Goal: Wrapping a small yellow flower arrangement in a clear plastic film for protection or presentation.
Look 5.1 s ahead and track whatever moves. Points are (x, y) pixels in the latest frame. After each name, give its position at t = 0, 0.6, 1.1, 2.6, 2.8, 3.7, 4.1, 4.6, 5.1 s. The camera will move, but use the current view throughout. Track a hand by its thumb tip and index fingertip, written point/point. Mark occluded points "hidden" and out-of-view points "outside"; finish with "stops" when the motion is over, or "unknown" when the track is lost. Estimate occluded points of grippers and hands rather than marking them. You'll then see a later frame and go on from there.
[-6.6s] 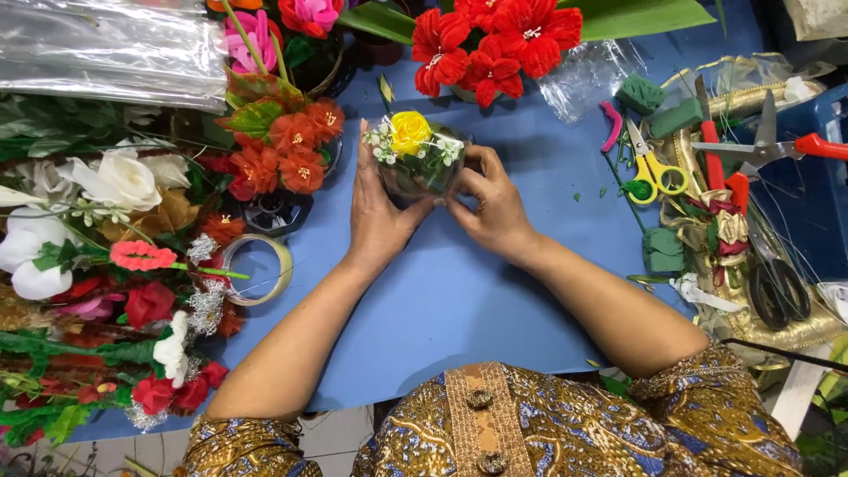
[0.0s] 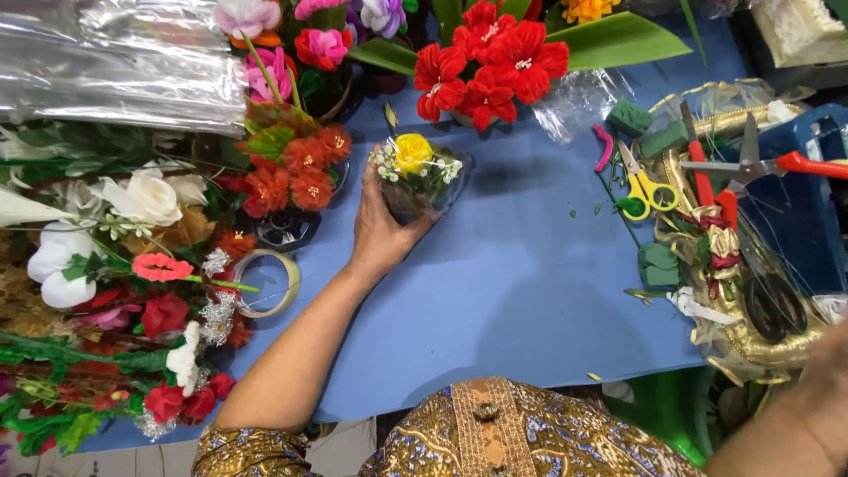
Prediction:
left hand: (441, 214)/(373, 150) (444, 213)/(371, 147) (445, 214)/(373, 148) (438, 217)/(386, 157) (440, 218)/(386, 156) (435, 232)/(377, 158) (429, 223)/(385, 158) (436, 232)/(382, 152) (427, 222)/(366, 154)
right hand: (831, 282)/(846, 243) (473, 224)/(469, 217) (460, 216)/(471, 201) (439, 213)/(460, 141) (444, 211)/(457, 143) (442, 234)/(462, 145) (434, 217)/(456, 147) (434, 222)/(455, 154) (436, 228)/(456, 164)

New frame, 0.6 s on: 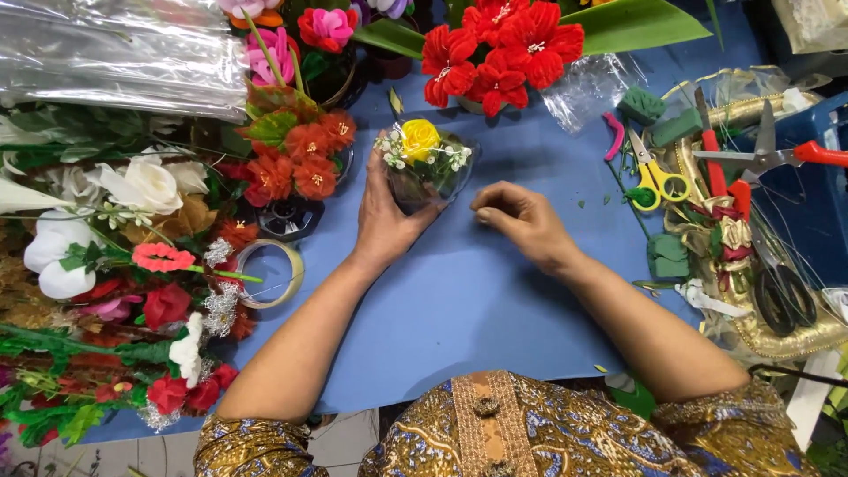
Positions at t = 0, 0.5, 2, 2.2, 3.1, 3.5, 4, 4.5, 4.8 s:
left hand: (451, 200)/(376, 131) (451, 201)/(378, 133) (444, 204)/(390, 142) (446, 205)/(391, 141) (440, 220)/(381, 143) (434, 210)/(389, 144) (442, 220)/(387, 137) (433, 209)/(371, 139) (398, 205)/(378, 144)
right hand: (479, 212)/(476, 204) (466, 204)/(477, 188) (445, 200)/(467, 125) (450, 199)/(464, 128) (448, 221)/(470, 130) (439, 205)/(463, 132) (439, 209)/(461, 139) (441, 215)/(463, 150) (443, 227)/(463, 155)

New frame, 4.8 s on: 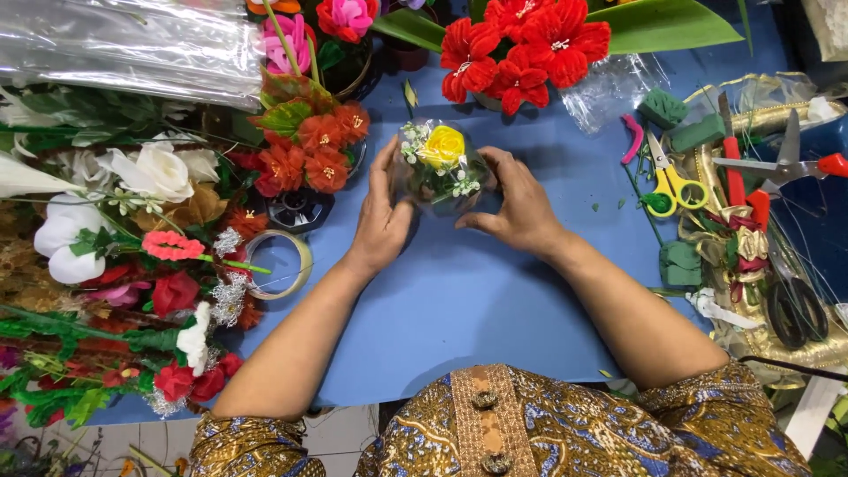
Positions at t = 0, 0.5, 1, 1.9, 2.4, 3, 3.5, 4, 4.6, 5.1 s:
left hand: (411, 201)/(394, 138) (403, 186)/(405, 148) (421, 210)/(399, 139) (393, 180)/(387, 134) (397, 193)/(403, 167) (399, 199)/(392, 192) (428, 209)/(404, 170) (413, 200)/(408, 177) (423, 199)/(413, 192) (425, 206)/(413, 209)
right hand: (455, 225)/(479, 152) (453, 229)/(475, 142) (470, 207)/(479, 162) (472, 200)/(477, 197) (470, 205)/(487, 150) (484, 194)/(484, 166) (482, 195)/(487, 168) stops

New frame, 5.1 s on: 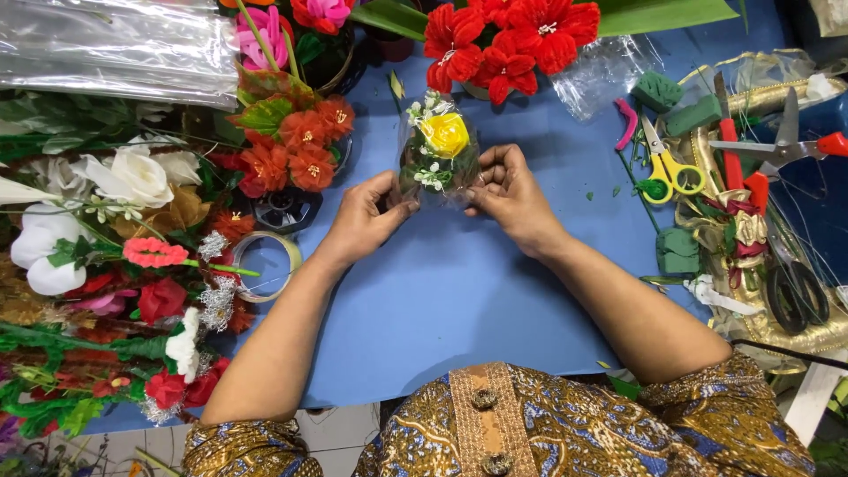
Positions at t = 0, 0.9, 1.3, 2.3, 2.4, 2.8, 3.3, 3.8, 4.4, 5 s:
small yellow rose arrangement: (440, 147) (431, 152) (424, 150) (426, 132) (425, 129) (426, 127) (424, 143) (426, 141) (429, 146) (431, 146)
clear plastic wrapping sleeve: (439, 160) (430, 165) (425, 163) (427, 153) (427, 151) (426, 147) (424, 162) (429, 173) stops
left hand: (414, 201)/(402, 204) (389, 188)/(391, 177) (399, 204)/(387, 164) (418, 207)/(386, 162) (414, 199)/(382, 161) (419, 198)/(386, 166) (415, 195)/(390, 169) (382, 202)/(381, 173) (383, 185)/(383, 165) (373, 185)/(380, 172)
right hand: (469, 191)/(481, 161) (469, 200)/(477, 166) (464, 208)/(472, 167) (454, 206)/(471, 163) (453, 201)/(470, 164) (459, 197)/(468, 167) (457, 205)/(460, 185) (479, 185)/(479, 192) (462, 203)/(470, 182) (484, 193)/(488, 171)

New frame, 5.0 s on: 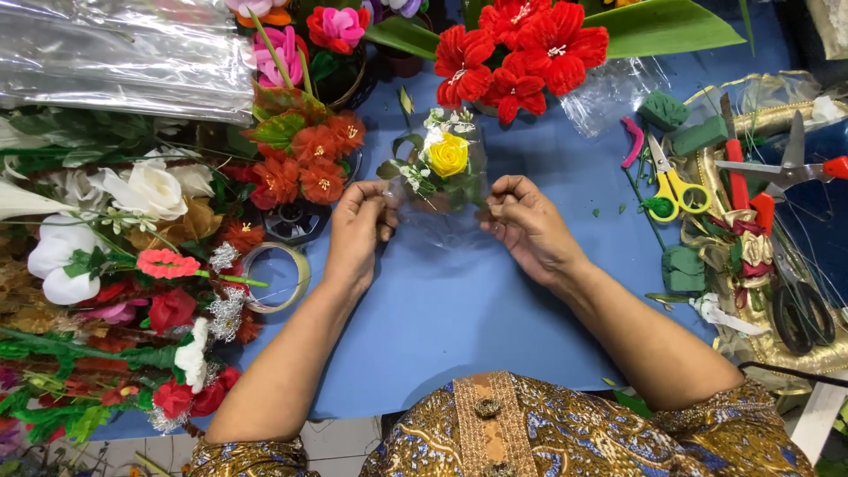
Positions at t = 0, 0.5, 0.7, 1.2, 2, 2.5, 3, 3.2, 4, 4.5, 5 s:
small yellow rose arrangement: (440, 163) (442, 167) (455, 171) (461, 169) stops
clear plastic wrapping sleeve: (440, 184) (443, 186) (453, 192) (454, 190) stops
left hand: (382, 199)/(389, 186) (397, 211)/(388, 177) (406, 219)/(403, 192) (391, 206)/(395, 192) (389, 196)/(417, 199) (408, 209)/(420, 201) (410, 211)/(415, 213) (412, 217)/(414, 221) (411, 220)/(418, 222) (400, 202)/(424, 198) (403, 206)/(418, 205)
right hand: (491, 210)/(496, 188) (495, 206)/(497, 183) (508, 200)/(509, 179) (519, 199)/(516, 172) (511, 197)/(503, 167) (517, 203)/(504, 171) (515, 201)/(501, 171) (522, 197)/(504, 172) (529, 240)/(509, 218) (526, 209)/(506, 204) (536, 211)/(524, 202)

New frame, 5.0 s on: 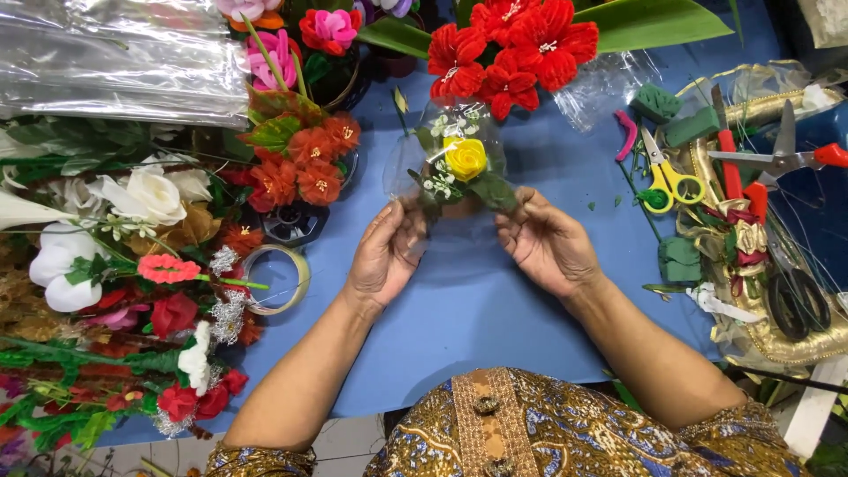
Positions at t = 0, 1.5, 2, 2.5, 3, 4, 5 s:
left hand: (398, 204)/(413, 203) (383, 196)/(396, 184) (397, 203)/(391, 173) (391, 199)/(389, 176) (389, 199)/(387, 167) (376, 190)/(384, 166) (387, 202)/(399, 181)
right hand: (531, 205)/(518, 196) (535, 191)/(524, 184) (528, 189)/(510, 183) (520, 181)/(509, 172) (515, 172)/(515, 158) (520, 174)/(522, 158) (520, 179)/(515, 166)

